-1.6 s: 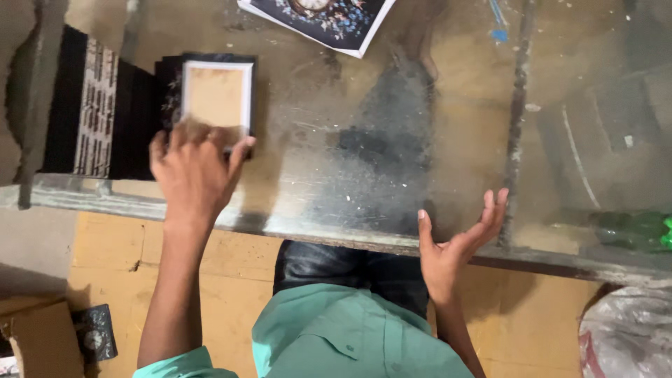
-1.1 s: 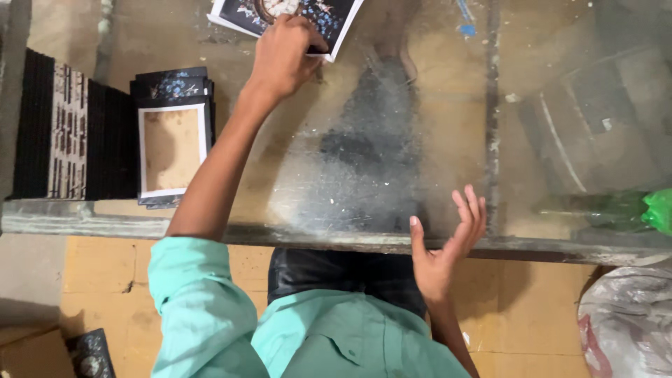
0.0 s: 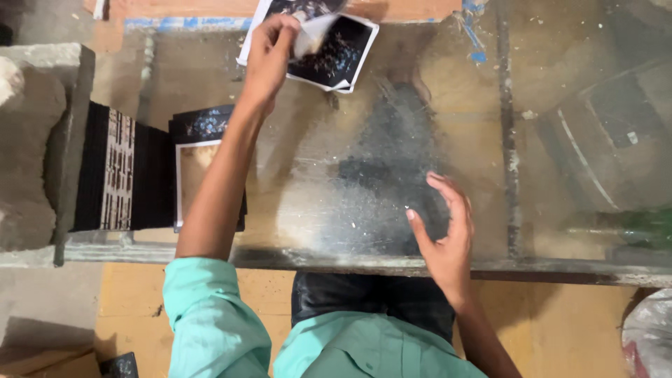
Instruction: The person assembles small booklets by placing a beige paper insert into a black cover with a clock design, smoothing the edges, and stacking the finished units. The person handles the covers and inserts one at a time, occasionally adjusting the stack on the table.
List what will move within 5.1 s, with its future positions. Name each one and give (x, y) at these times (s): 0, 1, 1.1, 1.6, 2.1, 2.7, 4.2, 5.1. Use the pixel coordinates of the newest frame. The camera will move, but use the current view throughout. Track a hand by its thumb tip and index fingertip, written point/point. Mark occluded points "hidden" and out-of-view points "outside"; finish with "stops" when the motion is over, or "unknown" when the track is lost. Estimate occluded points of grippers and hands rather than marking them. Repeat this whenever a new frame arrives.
black clock-print cover with beige board: (304, 25) (401, 220) (404, 213) (403, 199) (400, 196) (421, 195) (415, 209) (415, 210)
left hand: (293, 21)/(300, 34) (368, 205)/(395, 190) (364, 193)/(389, 180) (374, 187)/(393, 173) (351, 177)/(367, 150) (378, 194)/(397, 166) (390, 194)/(403, 182) (408, 212)/(410, 176)
right hand: (413, 214)/(433, 183) (427, 207)/(426, 190) (424, 192)/(426, 174) (418, 202)/(414, 182) (419, 212)/(452, 176) (433, 229)/(435, 205) (468, 198)/(478, 188) (425, 226)/(461, 193)

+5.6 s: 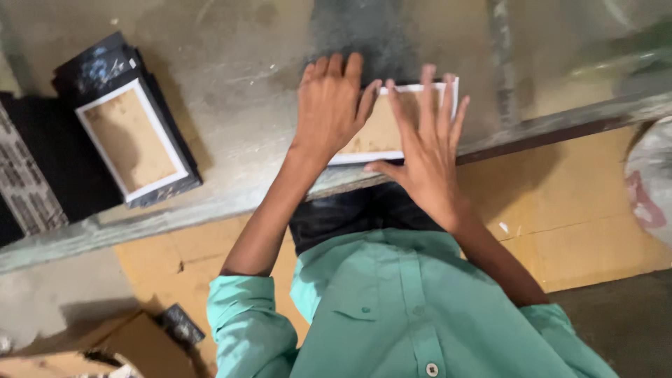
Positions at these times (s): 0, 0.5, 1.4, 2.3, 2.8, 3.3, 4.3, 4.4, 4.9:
black clock-print cover with beige board: (383, 124) (399, 87) (383, 115) (385, 135) (379, 130) (369, 135) (415, 103) (405, 96) (395, 112)
left hand: (372, 83)/(351, 81) (381, 126)/(369, 134) (350, 39)/(363, 57) (365, 111)/(376, 82) (383, 28)/outside (437, 23)/outside (376, 91)/(387, 77) (366, 66)/(385, 64) (352, 57)/(371, 63)
right hand: (366, 169)/(394, 92) (463, 69)/(450, 48) (426, 52)/(418, 48) (389, 123)/(384, 63) (375, 142)/(406, 65) (366, 139)/(450, 54) (449, 73)/(459, 40) (458, 60)/(452, 44) (451, 56)/(455, 27)

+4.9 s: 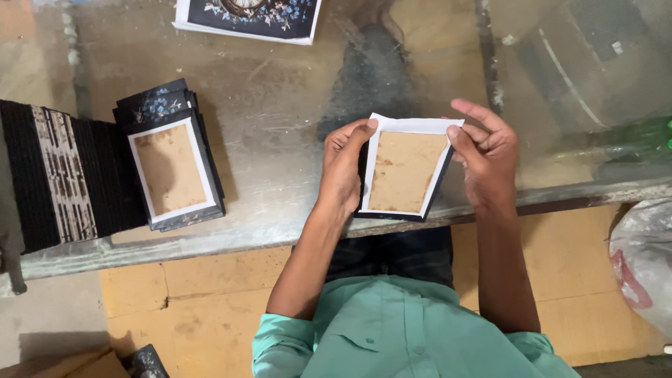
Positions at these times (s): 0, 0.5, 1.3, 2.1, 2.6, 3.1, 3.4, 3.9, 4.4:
black clock-print cover with beige board: (404, 170) (405, 174) (399, 181) (386, 187) (386, 194) (387, 195) (381, 188) (146, 168) (169, 164)
left hand: (372, 124)/(387, 129) (383, 132)/(389, 125) (372, 142)/(379, 130) (359, 94)/(359, 91) (417, 134)/(433, 104) (442, 110)/(463, 94) (420, 137)/(395, 119) (218, 204)/(175, 179) (286, 31)/(283, 20)
right hand: (451, 130)/(453, 109) (447, 127)/(436, 111) (426, 143)/(424, 120) (394, 198)/(394, 159) (388, 195)/(447, 142) (389, 193)/(458, 146) (375, 221)/(437, 159) (416, 182)/(483, 151) (422, 177)/(467, 153)

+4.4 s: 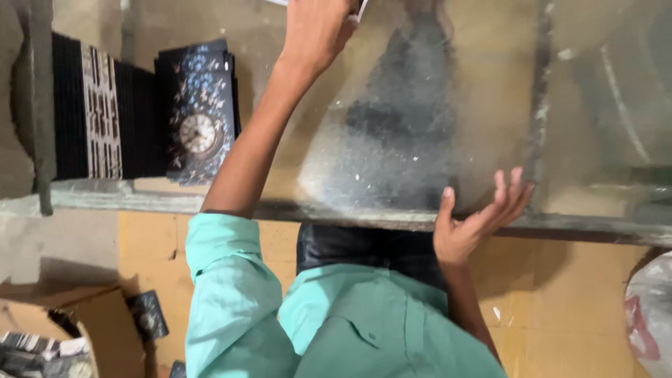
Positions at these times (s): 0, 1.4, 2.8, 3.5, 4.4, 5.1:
black clock-print cover with beige board: hidden outside outside outside outside (70, 136)
black clock-print sheet with white border: hidden hidden hidden (389, 27) (379, 25) (310, 36)
left hand: (348, 19)/(347, 8) (351, 4)/(337, 12) (347, 18)/(349, 19) (341, 20)/(332, 11) (339, 17)/(339, 10) (72, 178)/(97, 172)
right hand: (447, 190)/(499, 175) (454, 196)/(486, 183) (362, 27)/(356, 20) (391, 57)/(383, 58) (378, 41)/(378, 41) (363, 26)/(369, 25)

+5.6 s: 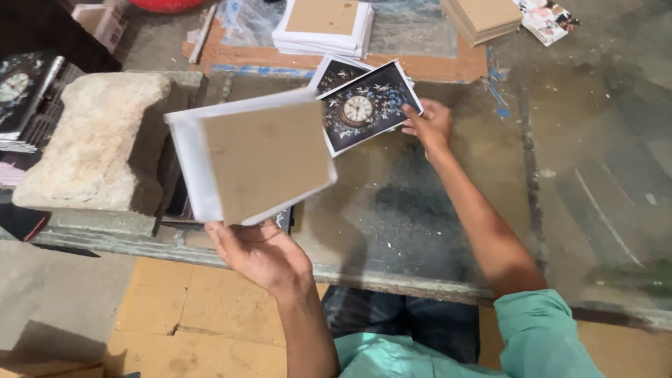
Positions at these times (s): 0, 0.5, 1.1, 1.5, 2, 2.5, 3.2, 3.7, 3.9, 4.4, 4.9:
black clock-print cover with beige board: (260, 158) (394, 215) (427, 227) (430, 192) (431, 185) (426, 191) (435, 196) (449, 190) (437, 221) (435, 202) (444, 204)
black clock-print sheet with white border: (363, 108) (369, 83) stops
left hand: (212, 225)/(209, 197) (314, 184)/(327, 181) (397, 218)/(426, 203) (403, 183)/(423, 156) (403, 188)/(423, 168) (408, 187)/(417, 171) (414, 180)/(408, 155) (425, 186)/(410, 193) (393, 148)/(426, 139) (401, 195)/(432, 176) (413, 201)/(444, 182)
right hand: (405, 104)/(425, 94) (438, 237)/(419, 218) (456, 204)/(449, 186) (459, 177)/(452, 163) (430, 183)/(435, 159) (428, 204)/(449, 164) (422, 214)/(431, 181) (455, 214)/(494, 192) (471, 236)/(466, 222) (459, 198)/(459, 179) (467, 200)/(462, 184)

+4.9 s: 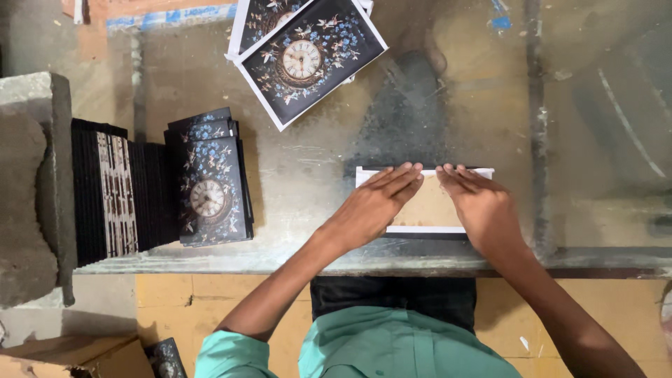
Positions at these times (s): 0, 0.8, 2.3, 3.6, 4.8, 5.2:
black clock-print cover with beige board: (423, 202) (421, 203) (435, 212) (423, 222) (425, 233) (428, 229)
left hand: (387, 203)/(419, 176) (441, 211)/(424, 174) (416, 173)/(431, 172) (415, 153)/(423, 170) (431, 163)/(434, 183) (419, 158)/(428, 178)
right hand: (451, 192)/(443, 171) (432, 220)/(478, 171) (488, 175)/(464, 179) (469, 178)/(459, 178) (472, 182)/(459, 183) (476, 181)/(462, 186)

